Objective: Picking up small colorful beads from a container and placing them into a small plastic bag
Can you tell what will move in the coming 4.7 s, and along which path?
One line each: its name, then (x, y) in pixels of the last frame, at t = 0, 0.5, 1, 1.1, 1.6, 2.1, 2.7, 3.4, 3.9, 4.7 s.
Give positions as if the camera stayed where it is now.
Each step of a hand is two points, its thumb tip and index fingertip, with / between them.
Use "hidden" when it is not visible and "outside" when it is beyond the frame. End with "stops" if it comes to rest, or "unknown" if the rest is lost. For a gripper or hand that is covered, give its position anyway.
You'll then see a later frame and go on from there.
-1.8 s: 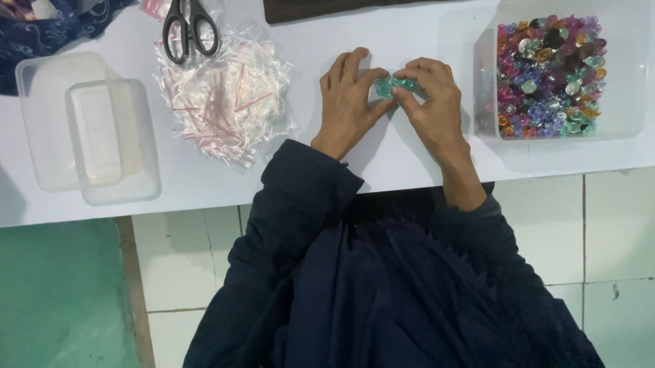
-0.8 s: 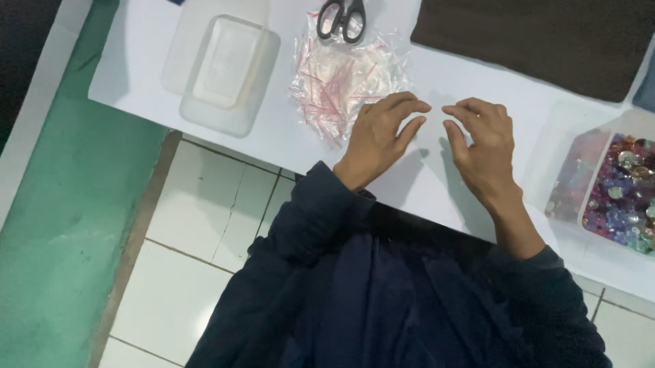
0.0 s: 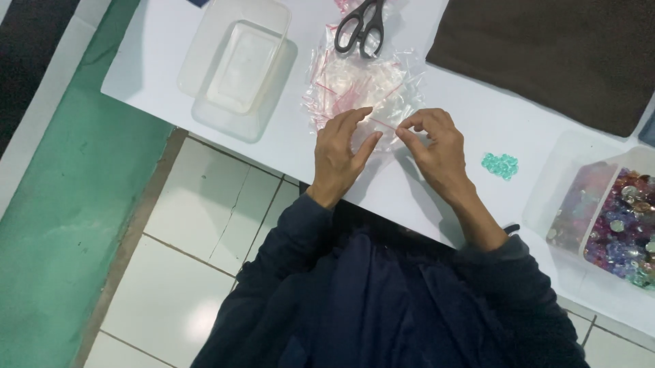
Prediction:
small clear zip bag with red seal: (381, 134) (411, 168) (448, 185) (449, 187) (449, 188) (458, 189) (456, 193) (457, 200) (456, 194) (487, 138)
left hand: (380, 133)/(371, 110) (422, 156)/(417, 152) (448, 185)/(445, 179) (450, 186)/(445, 182) (452, 183)/(441, 186) (460, 219)/(472, 157) (469, 214)/(480, 180) (472, 227)/(477, 183) (474, 217)/(483, 180) (509, 161)/(513, 125)
right hand: (396, 130)/(401, 129) (453, 160)/(457, 153) (459, 186)/(465, 184) (460, 187)/(464, 188) (452, 197)/(455, 196) (454, 205)/(462, 204) (464, 207)/(460, 203) (455, 214)/(464, 198) (456, 215)/(467, 189) (497, 156)/(507, 157)

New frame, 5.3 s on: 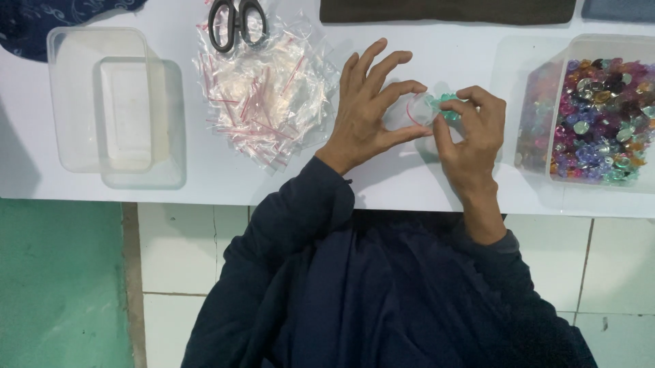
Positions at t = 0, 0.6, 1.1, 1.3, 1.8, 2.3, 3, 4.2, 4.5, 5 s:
left hand: (433, 130)/(421, 91) (435, 133)/(423, 95) (433, 120)/(416, 81) (432, 113)/(412, 79) (433, 119)/(417, 85) (429, 112)/(412, 74) (438, 124)/(425, 87) (436, 123)/(426, 85) (433, 115)/(420, 74) (435, 123)/(426, 86)
right hand: (444, 114)/(444, 105) (452, 105)/(452, 98) (434, 107)/(434, 93) (441, 98)/(446, 88) (455, 101)/(450, 90) (437, 102)/(440, 97) (451, 99)/(455, 85) (469, 94)/(468, 80) (457, 93)/(460, 85) (448, 101)/(453, 94)

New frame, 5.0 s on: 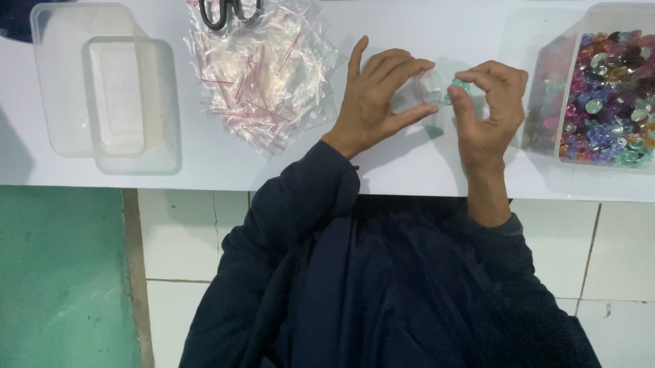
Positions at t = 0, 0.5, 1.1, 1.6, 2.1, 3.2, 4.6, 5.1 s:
small clear zip bag with red seal: (411, 94) (409, 89) (410, 89) (418, 101) (403, 80) (406, 82) (413, 82) (423, 92)
bunch of teal beads: (457, 90) (454, 95) (457, 98) (461, 96) (463, 96) (464, 94) (396, 90) (405, 99)
left hand: (439, 106)/(430, 67) (436, 99)/(424, 60) (437, 101)/(425, 60) (439, 113)/(436, 75) (430, 93)/(416, 52) (433, 94)/(421, 53) (441, 96)/(428, 56) (446, 106)/(440, 69)
right hand: (453, 83)/(459, 75) (465, 91)/(456, 82) (452, 100)/(451, 89) (465, 94)/(458, 80) (450, 100)/(471, 97) (465, 101)/(461, 83) (467, 87)/(472, 70) (479, 87)/(479, 76)

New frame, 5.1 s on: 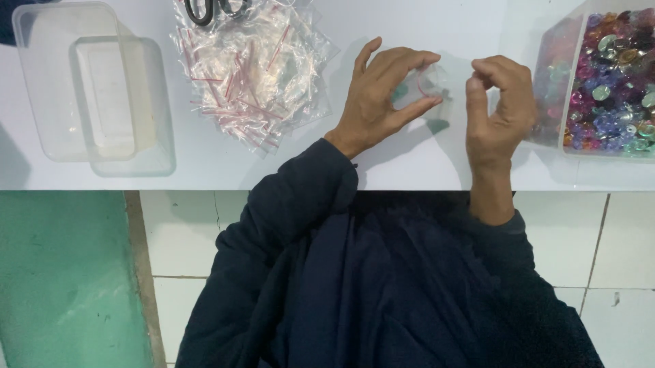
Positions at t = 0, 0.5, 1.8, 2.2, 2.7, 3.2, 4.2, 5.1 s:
small clear zip bag with red seal: (418, 84) (415, 82) (448, 82) (448, 69) (462, 77) (460, 78) (464, 79) (466, 76)
bunch of teal beads: (399, 92) (397, 90) (435, 107) (433, 86) (435, 92) (433, 97) (443, 100) (440, 101)
left hand: (442, 98)/(434, 59) (441, 97)/(432, 56) (431, 101)/(446, 88) (427, 82)/(436, 72) (432, 102)/(438, 81) (431, 109)/(443, 65) (441, 86)/(434, 90) (436, 86)/(426, 99)
right hand: (476, 76)/(475, 65) (469, 84)/(465, 70) (461, 64)/(468, 57) (444, 81)/(449, 76) (445, 84)/(448, 83) (440, 87)/(440, 86) (453, 83)/(451, 86) (446, 85)/(451, 89)

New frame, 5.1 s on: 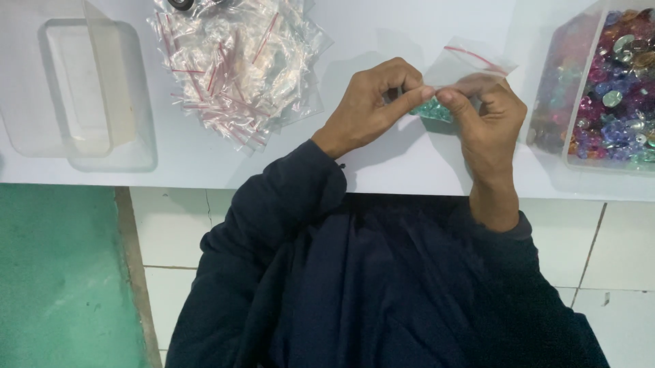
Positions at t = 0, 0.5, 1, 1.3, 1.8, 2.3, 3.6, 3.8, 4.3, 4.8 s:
small clear zip bag with red seal: (463, 82) (456, 75) (455, 81) (451, 70) (443, 64) (443, 57) (448, 74) (451, 77) (450, 75) (441, 65)
left hand: (429, 93)/(417, 106) (430, 91)/(421, 102) (429, 93)/(419, 100) (422, 86)/(411, 96) (424, 86)/(415, 94) (427, 90)/(422, 86) (428, 95)/(416, 100) (430, 95)/(416, 105) (430, 101)/(418, 106) (423, 89)/(419, 94)
right hand: (441, 90)/(446, 94) (442, 89)/(442, 94) (445, 87)/(445, 93) (441, 84)/(445, 97) (477, 72)/(458, 89) (450, 79)/(449, 88) (435, 91)/(437, 93) (445, 87)/(450, 96) (447, 89)/(450, 93) (447, 82)/(448, 94)

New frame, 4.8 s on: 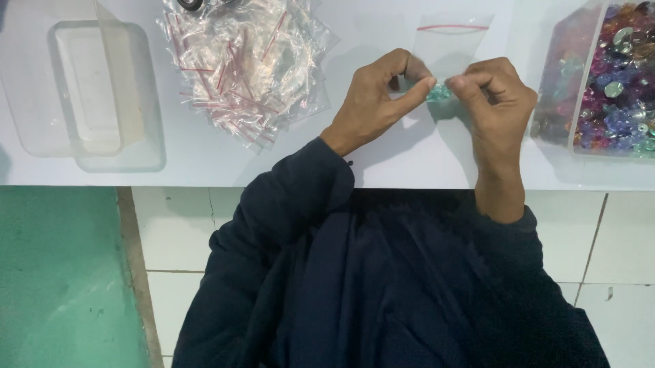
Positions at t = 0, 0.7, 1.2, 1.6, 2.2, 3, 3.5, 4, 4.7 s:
small clear zip bag with red seal: (446, 59) (428, 46) (425, 47) (454, 73) (460, 73) (460, 76) (456, 85) (459, 85) (462, 72)
bunch of teal beads: (439, 93) (431, 80) (435, 79) (440, 96) (440, 92) (440, 106) (425, 105) (423, 103) (428, 95)
left hand: (430, 83)/(426, 88) (420, 69)/(415, 75) (423, 70)/(416, 77) (434, 83)/(434, 87) (432, 80)/(432, 81) (440, 96)/(433, 97) (438, 103)/(433, 103) (441, 103)/(435, 107) (439, 93)/(433, 95)
right hand: (452, 76)/(453, 88) (447, 79)/(446, 80) (463, 72)/(454, 78) (450, 77)/(453, 84) (459, 75)/(459, 76) (452, 85)/(454, 91) (455, 89)/(460, 88) (458, 87)/(467, 66) (465, 81)/(461, 78)

